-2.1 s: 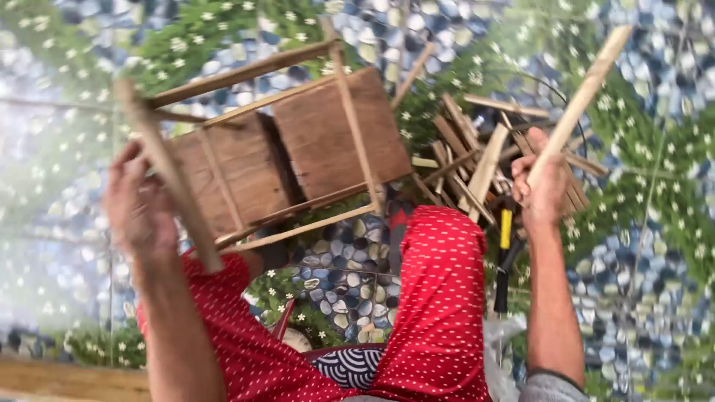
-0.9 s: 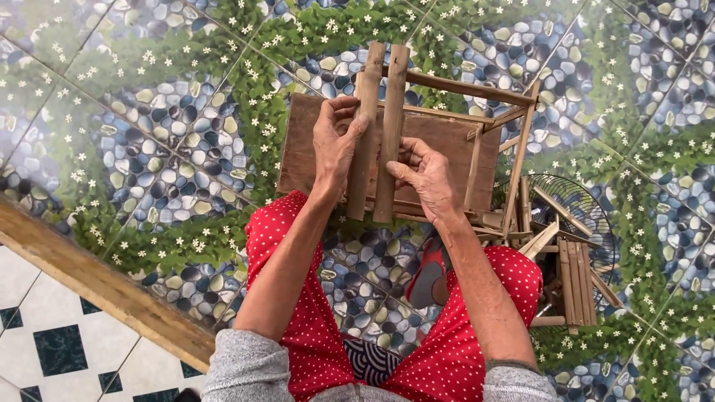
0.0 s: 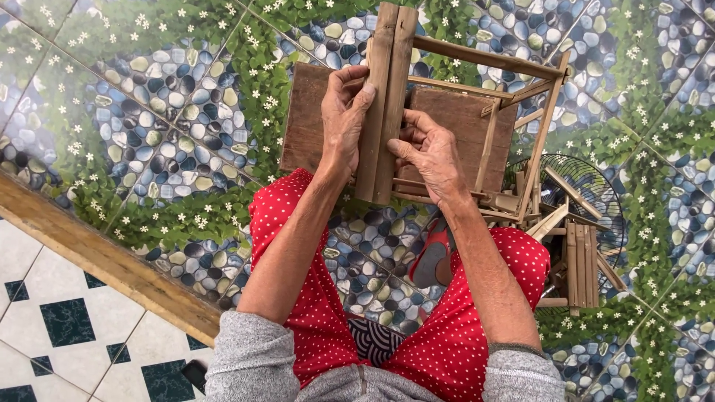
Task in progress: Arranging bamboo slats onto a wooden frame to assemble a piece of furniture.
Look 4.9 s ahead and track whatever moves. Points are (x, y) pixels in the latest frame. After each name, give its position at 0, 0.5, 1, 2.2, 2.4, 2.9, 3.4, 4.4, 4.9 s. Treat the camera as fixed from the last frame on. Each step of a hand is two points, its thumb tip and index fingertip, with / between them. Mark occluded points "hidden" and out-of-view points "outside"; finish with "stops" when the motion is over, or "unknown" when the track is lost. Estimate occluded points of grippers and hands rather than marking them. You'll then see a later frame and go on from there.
narrow bamboo slat with knobby end: (375, 103) (375, 101) (374, 102) (374, 101) (374, 102) (373, 98) (372, 102) (432, 119) (418, 115)
left hand: (371, 86)/(365, 72) (370, 85)/(364, 72) (380, 91)/(362, 67) (379, 91)/(362, 68) (378, 91)/(362, 67) (362, 82)/(360, 68) (338, 83)/(342, 72) (351, 99)/(351, 82) (376, 107)/(370, 86)
right hand: (389, 141)/(392, 114) (392, 140)/(396, 112) (389, 138)/(392, 112) (388, 139)/(393, 109) (388, 138)/(392, 109) (394, 136)/(399, 107) (359, 125)/(382, 99) (422, 140)/(449, 109) (414, 131)/(415, 125)

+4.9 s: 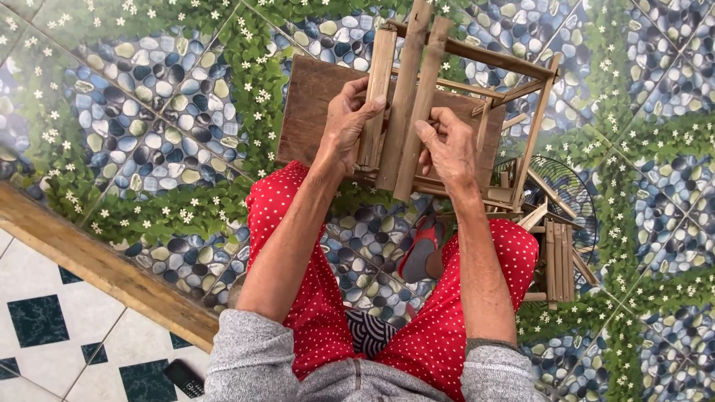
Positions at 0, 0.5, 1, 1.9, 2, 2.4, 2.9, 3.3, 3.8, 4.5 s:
narrow bamboo slat with knobby end: (422, 109) (417, 108) (407, 110) (403, 104) (404, 105) (405, 106) (399, 101) (399, 98) (398, 100) (392, 110)
tan bamboo slat with small hole: (403, 96) (400, 96) (388, 101) (380, 99) stops
left hand: (384, 99)/(375, 80) (390, 104)/(379, 81) (371, 91)/(377, 79) (371, 86)/(377, 76) (372, 86)/(376, 75) (387, 92)/(378, 72) (387, 95)/(379, 76) (381, 94)/(378, 76) stops
right hand: (419, 124)/(419, 119) (396, 119)/(403, 107) (383, 122)/(390, 105) (368, 123)/(387, 95) (368, 125)/(385, 97) (373, 122)/(390, 98) (392, 103)/(386, 91) (395, 106)/(389, 84) (392, 108)/(386, 88) (421, 120)/(431, 96)

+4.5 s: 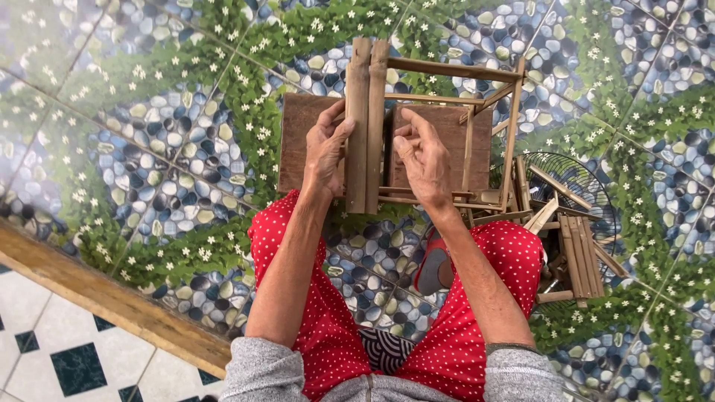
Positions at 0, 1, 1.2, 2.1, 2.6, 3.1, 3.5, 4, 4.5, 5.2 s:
flat light-brown bamboo slat: hidden hidden hidden (490, 213) (490, 213) (505, 216) (503, 229) (560, 197) (536, 119) (402, 124)
long pale bamboo strip: hidden hidden (564, 276) (510, 248) (512, 255) stops
left hand: (355, 116)/(347, 101) (329, 109)/(318, 96) (325, 111)/(310, 95) (231, 106)/(235, 98) unknown
right hand: (398, 137)/(406, 114) (514, 230)/(491, 220) (633, 220)/(620, 216) (499, 243)/(510, 239) (475, 243)/(484, 236) (486, 220)/(491, 210) (498, 223)/(497, 223) (573, 212)/(569, 206) (534, 128)/(536, 110) (404, 137)/(405, 125)

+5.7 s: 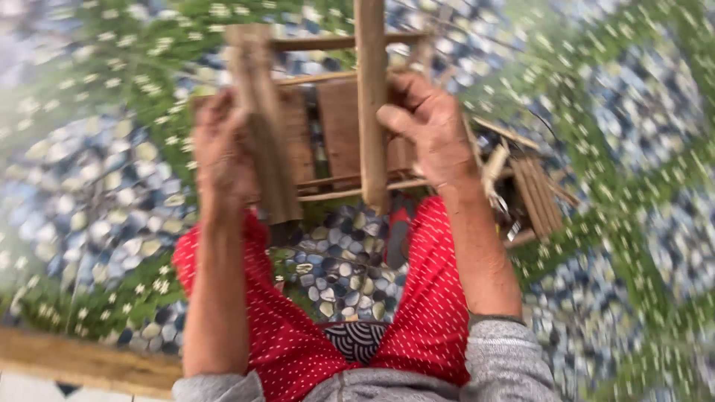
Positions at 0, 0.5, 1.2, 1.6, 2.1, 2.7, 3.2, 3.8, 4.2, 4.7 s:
flat light-brown bamboo slat: (372, 100) (549, 238) (518, 252) (539, 240) (589, 198) stops
wide pale bamboo slat with green back: (482, 175) (482, 175) (482, 175) (482, 175) (482, 175) (502, 172) (541, 179) (586, 172) stops
long pale bamboo strip: (472, 209) (472, 209) (472, 209) (472, 209) (472, 209) (497, 215) (526, 223) (590, 198) stops
wide dark bamboo slat: hidden hidden hidden hidden (536, 176) (536, 176) (536, 176) (536, 176) (538, 181) (664, 166)
right hand: (385, 113)/(381, 90) (526, 242)/(532, 233) (471, 257)/(471, 249) (482, 247)/(484, 239) (465, 224)/(471, 224) (464, 205)/(486, 196) (487, 210)/(497, 200) (455, 212)/(463, 204) (468, 213)/(465, 210) (524, 205)/(515, 197)

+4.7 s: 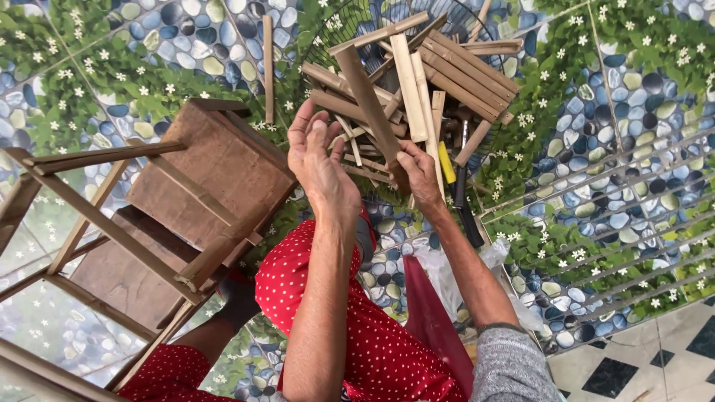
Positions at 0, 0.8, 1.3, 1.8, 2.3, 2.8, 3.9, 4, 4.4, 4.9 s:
wide dark bamboo slat: (374, 117) (334, 114) (276, 119) (254, 124) (260, 122) (258, 125) (267, 125) (271, 119) (280, 113) (275, 106)
left hand: (320, 125)/(309, 104) (351, 118)/(349, 100) (296, 126)/(282, 107) (277, 132)/(262, 114) (282, 128)/(268, 110) (277, 132)/(262, 113) (281, 135)/(265, 119) (283, 133)/(267, 117) (286, 131)/(273, 116) (288, 128)/(275, 112)
right hand: (399, 154)/(388, 148) (387, 135)/(366, 132) (380, 169)/(379, 162) (388, 160)/(391, 152) (379, 161)/(379, 162) (399, 148)/(399, 139) (375, 122)/(382, 101) (375, 122)/(383, 97) (385, 125)/(387, 117) (383, 135)/(385, 125)

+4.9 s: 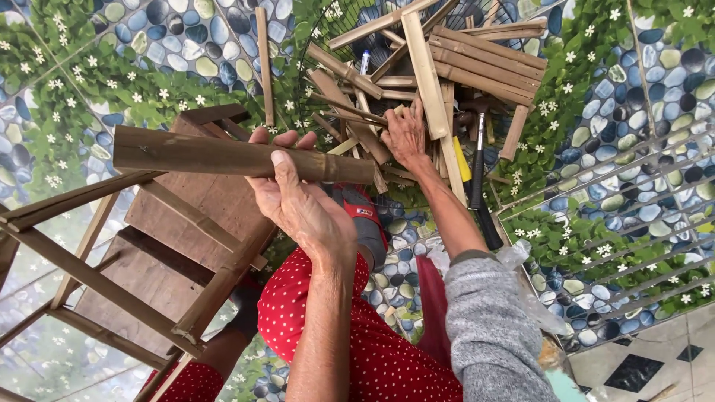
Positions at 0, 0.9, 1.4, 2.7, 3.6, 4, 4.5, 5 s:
wide dark bamboo slat: (246, 159) (285, 260) outside outside outside outside outside outside
wide tan bamboo slat with node: (350, 117) (356, 198) outside (28, 383) (32, 380) outside stops
thin bamboo slat: (352, 111) hidden outside outside outside outside outside outside
left hand: (276, 156)/(261, 136) (371, 290)/(321, 243) outside outside outside outside outside outside
right hand: (388, 132)/(390, 121) (370, 292)/(383, 278) outside (70, 397)/(41, 368) (74, 395)/(46, 364) outside outside outside

